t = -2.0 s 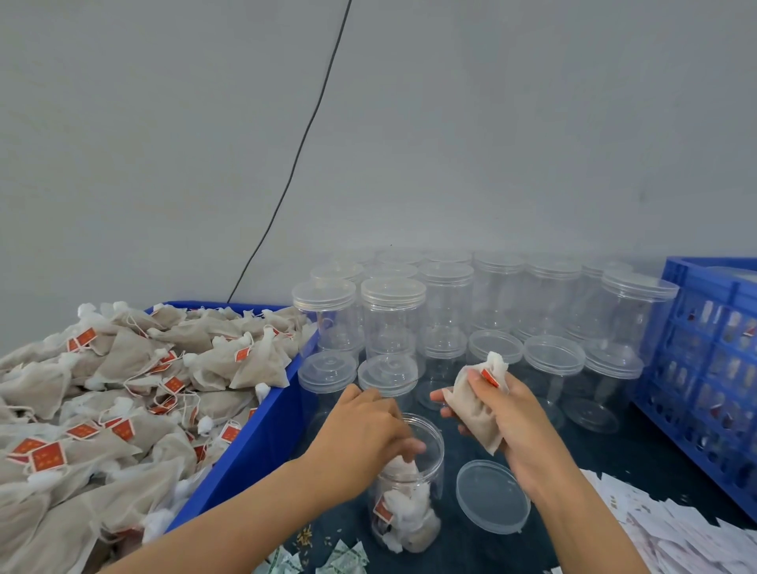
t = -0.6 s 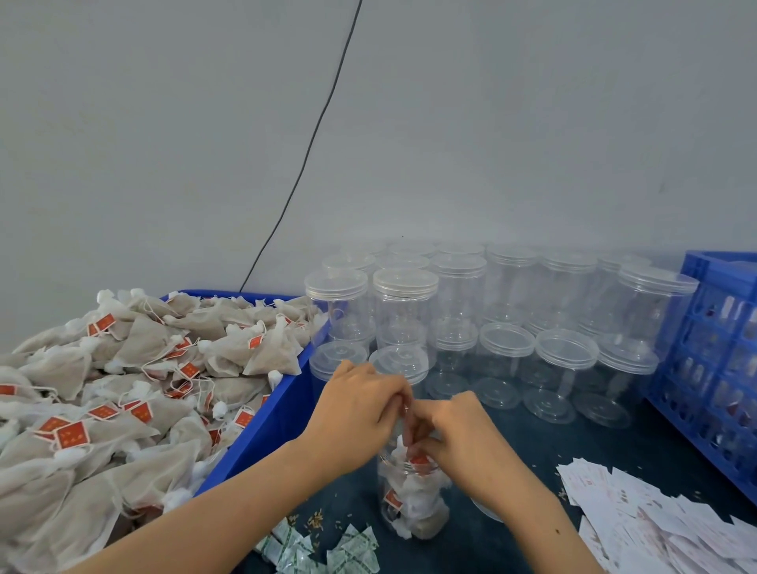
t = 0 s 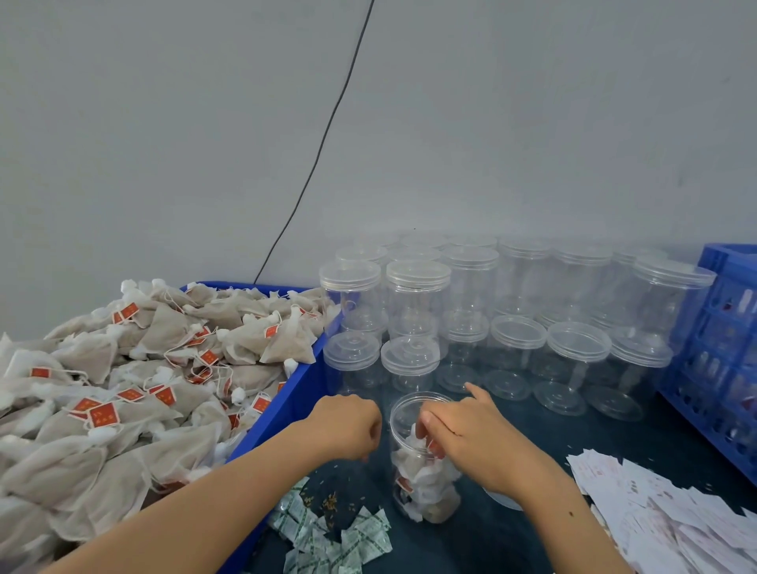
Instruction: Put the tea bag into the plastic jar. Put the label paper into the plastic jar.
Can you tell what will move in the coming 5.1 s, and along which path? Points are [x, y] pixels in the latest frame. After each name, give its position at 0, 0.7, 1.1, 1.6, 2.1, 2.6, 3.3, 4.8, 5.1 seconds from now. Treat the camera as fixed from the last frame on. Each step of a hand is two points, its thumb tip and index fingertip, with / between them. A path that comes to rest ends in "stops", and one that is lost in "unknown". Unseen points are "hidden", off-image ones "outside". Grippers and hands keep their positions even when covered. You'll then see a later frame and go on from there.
clear plastic jar: [425, 462] [425, 462] [425, 462] [425, 462] [433, 459] [455, 455] stops
clear plastic lid: [504, 497] [504, 497] [504, 497] [504, 497] [504, 497] [504, 497] [504, 497] [504, 497] [511, 473]
tea bag with red tag: [420, 451] [427, 449] [427, 449] [427, 449] [427, 445] [446, 444] [448, 444] hidden hidden
small green desiccant packet: hidden [368, 494] [426, 380] hidden hidden hidden hidden hidden hidden
white label paper: hidden hidden hidden hidden hidden [591, 472] [586, 461] [452, 443] [453, 443]
left hand: [367, 435]/[374, 445] [373, 495]/[363, 480] [422, 384]/[414, 382] [394, 377]/[419, 374] [444, 465]/[434, 389] [470, 477]/[448, 389] [471, 479]/[451, 390] [477, 490]/[457, 387] [474, 483]/[452, 394]
right hand: [423, 402]/[418, 431] [466, 383]/[449, 387] [466, 388]/[447, 393] [497, 415]/[436, 431] [489, 413]/[435, 417] [568, 421]/[543, 414] [578, 455]/[594, 455] [495, 377]/[490, 367] [497, 502]/[502, 427]

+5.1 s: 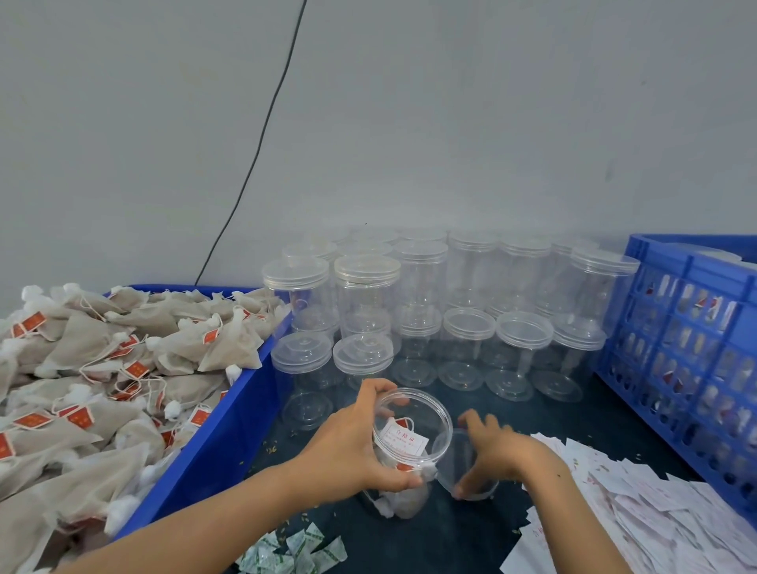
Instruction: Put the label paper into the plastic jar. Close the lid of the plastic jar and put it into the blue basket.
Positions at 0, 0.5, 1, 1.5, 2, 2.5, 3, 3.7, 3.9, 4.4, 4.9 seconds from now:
clear plastic jar: [406, 452] [407, 450] [400, 407] [397, 383] [382, 390] [382, 404] [384, 382] [381, 383] [382, 381] [383, 389] [407, 392]
clear plastic lid: [464, 465] [463, 433] [427, 370] [439, 349] [420, 355] [416, 366] [426, 358] [417, 347] [423, 345] [429, 351] [471, 344]
left hand: [427, 480]/[405, 391] [408, 490]/[407, 390] [427, 451]/[408, 344] [423, 427]/[361, 334] [356, 355]/[394, 393] [366, 369]/[400, 424] [344, 347]/[383, 365] [339, 349]/[378, 378] [336, 350]/[379, 380] [346, 353]/[387, 385] [363, 358]/[408, 387]
right hand: [453, 493]/[457, 418] [459, 467]/[437, 371] [404, 401]/[416, 319] [401, 360]/[418, 308] [401, 346]/[414, 306] [405, 362]/[388, 320] [412, 326]/[414, 295] [418, 343]/[409, 307] [416, 336]/[413, 304] [404, 340]/[410, 322] [418, 334]/[434, 309]

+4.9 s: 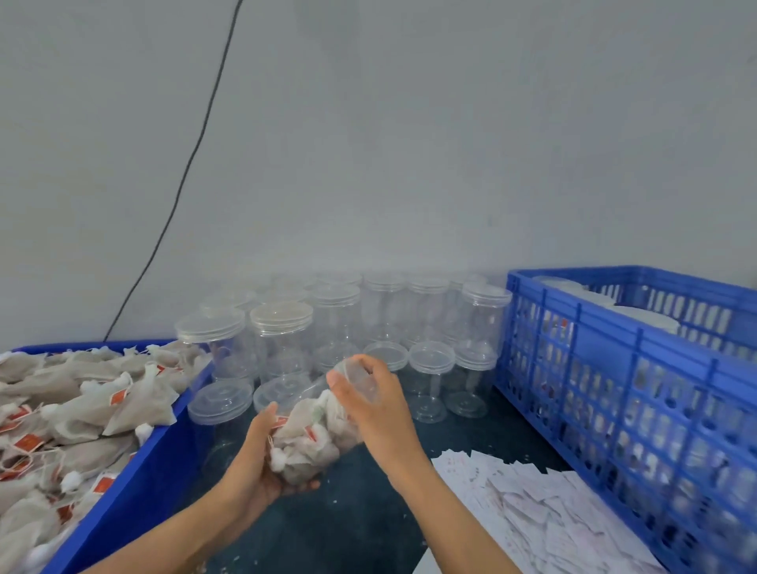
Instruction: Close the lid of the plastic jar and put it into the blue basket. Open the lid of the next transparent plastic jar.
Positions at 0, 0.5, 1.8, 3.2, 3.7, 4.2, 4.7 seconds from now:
clear plastic jar: [317, 428] [421, 372] [676, 265] hidden hidden hidden hidden
clear plastic lid: [356, 381] [444, 311] [685, 224] hidden hidden hidden hidden
clear plastic jar: [481, 320] [481, 320] [481, 320] [481, 320] [481, 320] [485, 317] [459, 337]
clear plastic lid: [486, 292] [486, 292] [486, 292] [486, 292] [486, 292] [486, 291] [473, 302]
left hand: [278, 401]/[323, 423] [372, 354]/[424, 377] [630, 190]/[648, 207] [568, 208]/[583, 249] [449, 276]/[462, 284] [476, 297]/[470, 296] [491, 359]/[452, 294]
right hand: [323, 375]/[338, 351] [421, 305]/[462, 283] [640, 225]/[671, 203] [606, 251]/[596, 254] [510, 280]/[510, 275] [482, 294]/[513, 289] [456, 291]/[473, 308]

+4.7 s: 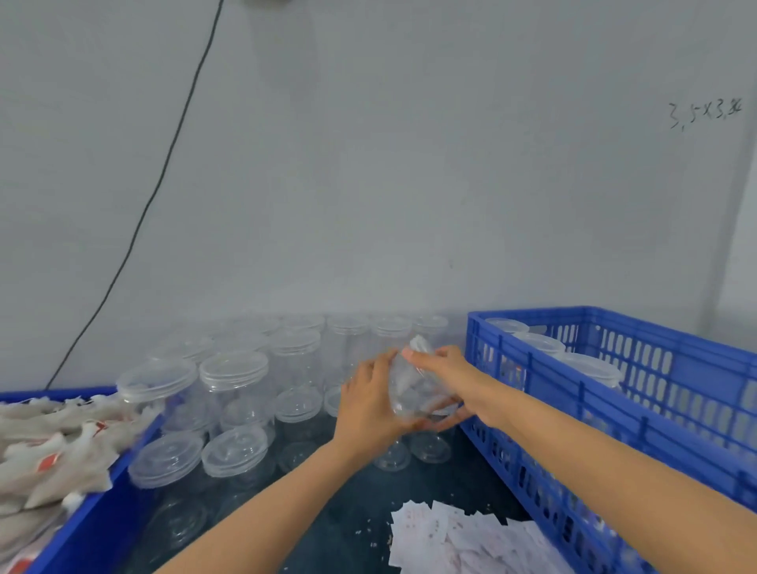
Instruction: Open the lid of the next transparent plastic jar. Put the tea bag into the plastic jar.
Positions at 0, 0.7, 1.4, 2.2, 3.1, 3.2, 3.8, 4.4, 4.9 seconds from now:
clear plastic jar: [410, 389] [291, 518] outside [230, 567] stops
clear plastic lid: [423, 354] [372, 430] [339, 549] stops
bunch of tea bags with red tags: hidden hidden hidden hidden hidden hidden [137, 503] [124, 504] [112, 508]
left hand: [438, 415]/[403, 346] [309, 530]/[303, 465] outside/[244, 528] [25, 491]/[62, 474] outside [23, 432]/[22, 454] [78, 475]/[73, 453] outside/[20, 445] [67, 455]/[69, 457]
right hand: [403, 347]/[424, 360] [356, 439]/[351, 390] outside/[356, 528] [233, 460]/[209, 456] [128, 496]/[117, 485] [107, 475]/[107, 470] [100, 528]/[131, 482] [109, 484]/[110, 479] [95, 484]/[103, 473]

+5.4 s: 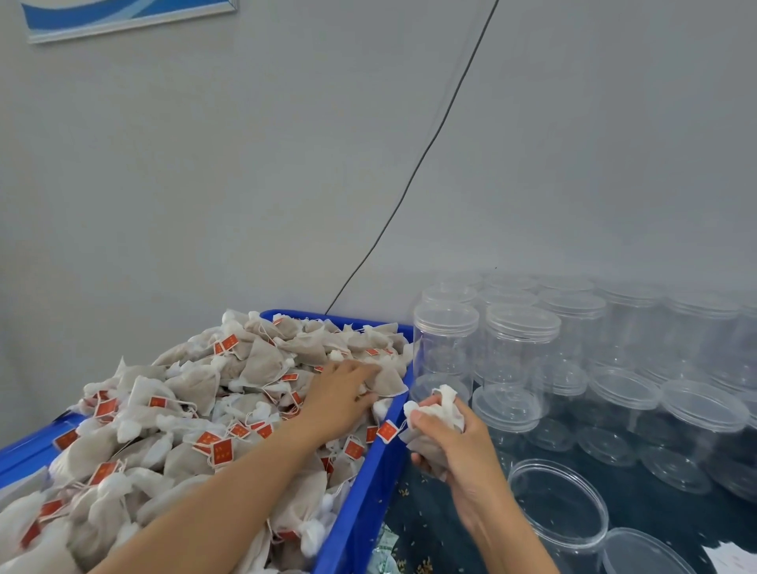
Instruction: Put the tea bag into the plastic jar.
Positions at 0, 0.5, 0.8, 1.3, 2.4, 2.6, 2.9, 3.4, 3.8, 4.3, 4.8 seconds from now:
bunch of tea bags with red tags: [433, 426] [433, 424] [439, 420] [471, 411] [637, 465] [632, 475] [671, 470] [652, 472] [594, 480] [644, 450] [588, 463]
tea bag with red tag: hidden hidden hidden [372, 382] outside stops
tea bag with red tag: hidden hidden hidden hidden [596, 431] [579, 442] [570, 479] [541, 564] stops
left hand: [374, 389]/[378, 360] [399, 380]/[402, 367] [367, 365]/[378, 352] [370, 370]/[373, 373] [573, 441]/[569, 405] [550, 425]/[554, 414] [544, 447]/[558, 440] [564, 456]/[571, 432] [579, 455]/[579, 432] [560, 470]/[562, 448] [580, 472]/[579, 415]
right hand: [406, 411]/[419, 397] [407, 409]/[421, 377] [416, 409]/[423, 389] [448, 386]/[458, 371] [611, 434]/[579, 435] [603, 445]/[567, 446] [638, 434]/[609, 428] [623, 432]/[594, 435] [574, 429]/[536, 437] [624, 443]/[605, 408] [581, 438]/[547, 398]

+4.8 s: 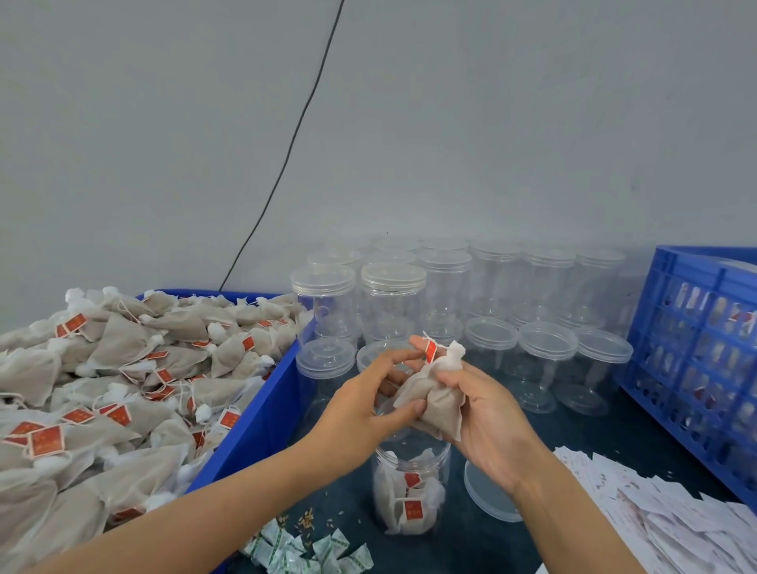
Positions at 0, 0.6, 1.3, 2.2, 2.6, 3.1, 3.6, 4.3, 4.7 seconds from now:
bunch of tea bags with red tags: [434, 394] [469, 372] [419, 420] [399, 455] [403, 459] [405, 462] [405, 462] [405, 462] [417, 463]
small green desiccant packet: hidden hidden hidden hidden hidden [328, 548] [355, 430] [413, 481] hidden
left hand: [427, 402]/[429, 354] [432, 420]/[422, 438] [369, 359]/[390, 392] [379, 419]/[408, 436] [359, 388]/[386, 391] [330, 552]/[327, 526] [353, 415]/[345, 417] [424, 458]/[422, 402] [441, 509]/[424, 393]
right hand: [430, 373]/[403, 342] [471, 348]/[449, 334] [409, 393]/[406, 381] [405, 429]/[432, 465] [399, 423]/[399, 453] [432, 399]/[412, 412] [444, 389]/[426, 397] [528, 367]/[508, 375] [564, 434]/[545, 426]

